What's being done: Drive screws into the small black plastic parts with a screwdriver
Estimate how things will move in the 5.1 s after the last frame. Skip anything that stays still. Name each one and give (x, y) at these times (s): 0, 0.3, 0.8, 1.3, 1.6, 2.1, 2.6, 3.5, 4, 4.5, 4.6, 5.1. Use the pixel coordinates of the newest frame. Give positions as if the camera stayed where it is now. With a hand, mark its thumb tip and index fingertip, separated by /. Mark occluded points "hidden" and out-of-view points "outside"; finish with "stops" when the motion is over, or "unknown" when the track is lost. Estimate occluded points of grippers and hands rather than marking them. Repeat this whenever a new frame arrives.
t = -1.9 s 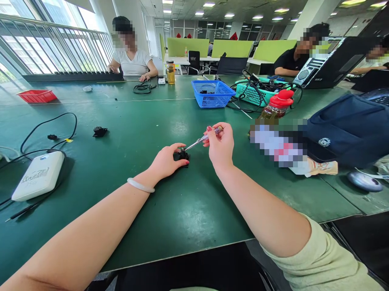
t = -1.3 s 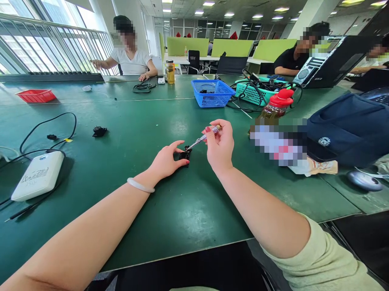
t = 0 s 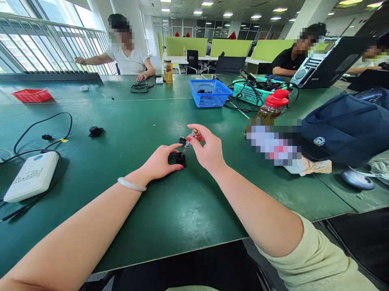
clear-handled screwdriver: (189, 141) (185, 145) (182, 147) (185, 142) (184, 142) (199, 132) (193, 137) (199, 138) (198, 143) stops
black plastic housing: (173, 158) (173, 158) (173, 157) (173, 158) (173, 158) (167, 147) hidden hidden hidden hidden hidden hidden
small black plastic block: (181, 159) (181, 159) (182, 159) (182, 159) (181, 158) (181, 158) (180, 157) (127, 152) (96, 150) (90, 150) stops
left hand: (183, 167)/(183, 145) (183, 167)/(182, 146) (183, 166)/(182, 150) (183, 167)/(182, 144) (184, 166)/(184, 146) (173, 151)/(169, 140) (181, 157)/(178, 143) (120, 141)/(112, 141) (94, 148)/(88, 147) (86, 146)/(86, 147) stops
right hand: (190, 137)/(186, 128) (188, 140)/(182, 130) (179, 145)/(176, 139) (191, 140)/(181, 134) (183, 142)/(181, 137) (203, 129)/(199, 122) (198, 134)/(197, 134) (206, 130)/(205, 125) (200, 132)/(198, 125) stops

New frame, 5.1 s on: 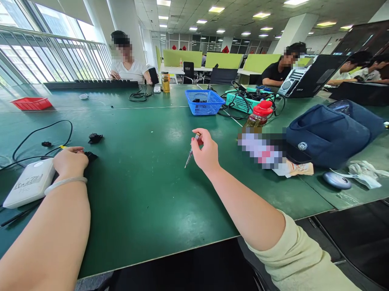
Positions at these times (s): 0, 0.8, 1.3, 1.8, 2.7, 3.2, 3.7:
left hand: (84, 155)/(86, 153) (85, 151)/(80, 143) (88, 154)/(84, 147) (93, 155)/(89, 149) unknown

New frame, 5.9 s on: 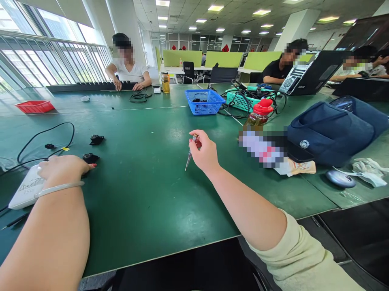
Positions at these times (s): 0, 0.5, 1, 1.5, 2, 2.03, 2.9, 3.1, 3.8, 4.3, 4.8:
clear-handled screwdriver: (191, 152) (191, 152) (191, 153) (191, 152) (192, 152) (192, 152) (191, 153) (191, 153) (187, 152) (185, 147) (182, 149)
black plastic housing: hidden hidden hidden hidden hidden hidden hidden hidden (129, 145) (173, 164) (171, 164)
small black plastic block: (91, 158) (91, 158) (91, 158) (91, 158) (94, 153) (94, 153) (92, 155) (94, 156) (135, 147) (178, 165) (176, 166)
left hand: (98, 164)/(69, 155) (84, 154)/(73, 156) (89, 154)/(84, 140) (90, 146)/(88, 144) (97, 150)/(91, 139) (98, 151)/(90, 140) (99, 157)/(76, 137) (101, 158)/(76, 137) (136, 145)/(124, 130) (180, 167)/(177, 154) (178, 170)/(177, 163)
right hand: (191, 141)/(188, 137) (191, 141)/(188, 137) (190, 142)/(188, 137) (191, 141)/(188, 136) (191, 141)/(189, 136) (191, 141)/(189, 136) (191, 141)/(188, 136) (191, 141)/(189, 137) (186, 141)/(187, 134) (189, 142)/(187, 137) (185, 146)/(178, 142)

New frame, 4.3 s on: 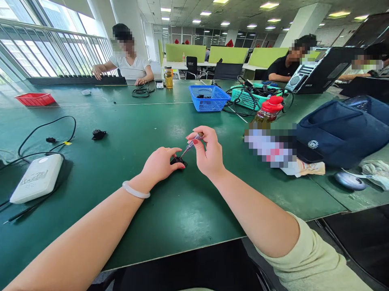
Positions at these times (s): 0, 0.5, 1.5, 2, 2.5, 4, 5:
clear-handled screwdriver: (191, 144) (188, 146) (186, 146) (190, 144) (192, 144) (198, 144) (200, 147)
left hand: (184, 165)/(181, 151) (182, 167)/(181, 160) (181, 166)/(183, 158) (183, 165)/(183, 158) (175, 162)/(183, 148) (180, 162)/(184, 156) (179, 163)/(181, 155)
right hand: (196, 139)/(194, 133) (191, 142)/(184, 139) (188, 142)/(183, 137) (189, 139)/(192, 132) (197, 137)/(192, 132) (201, 132)/(204, 130) (204, 132)/(210, 137)

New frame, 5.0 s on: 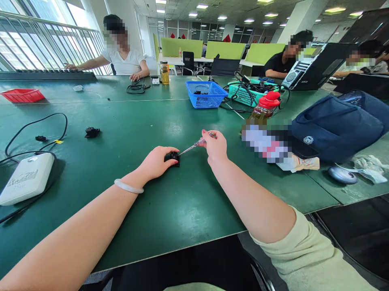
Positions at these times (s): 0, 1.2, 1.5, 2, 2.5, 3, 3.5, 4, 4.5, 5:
clear-handled screwdriver: (197, 144) (193, 139) (192, 140) (194, 142) (193, 145) (199, 138) (181, 146) (186, 141) (179, 150) (180, 151)
tiny black plastic module: hidden hidden hidden (174, 153) (173, 152) (183, 147) hidden hidden hidden hidden
left hand: (176, 160)/(178, 152) (177, 160)/(179, 154) (177, 161)/(178, 154) (177, 160)/(177, 152) (177, 160)/(177, 149) (177, 161)/(176, 143) (172, 162)/(176, 144) (173, 163)/(174, 147) (171, 165)/(177, 156) (171, 165)/(178, 153)
right hand: (201, 128)/(207, 134) (195, 131)/(197, 130) (191, 131)/(196, 131) (200, 129)/(201, 132) (202, 134)/(202, 137) (208, 125)/(208, 129) (183, 144)/(174, 134) (184, 139)/(184, 130) (184, 149)/(170, 140) (182, 154)/(167, 149)

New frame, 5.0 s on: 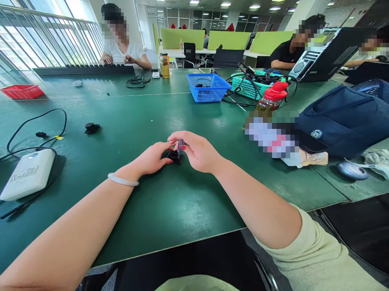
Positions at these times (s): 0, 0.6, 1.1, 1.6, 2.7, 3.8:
clear-handled screwdriver: (180, 146) (179, 146) (177, 148) (190, 133) (197, 131) (198, 133)
black plastic housing: (167, 154) (165, 155) (164, 155) (163, 154) (158, 151) (159, 149)
small black plastic block: (178, 158) (179, 156) (178, 156) (176, 154) (176, 154) (165, 147)
tiny black plastic module: hidden hidden hidden (187, 140) (182, 147) hidden
left hand: (172, 161)/(178, 149) (172, 163)/(178, 144) (172, 163)/(176, 147) (175, 159)/(176, 137) (169, 159)/(162, 145) (168, 152)/(169, 138)
right hand: (183, 149)/(166, 145) (182, 144)/(170, 134) (180, 147)/(164, 141) (191, 129)/(186, 117) (201, 125)/(203, 122) (202, 124)/(202, 120)

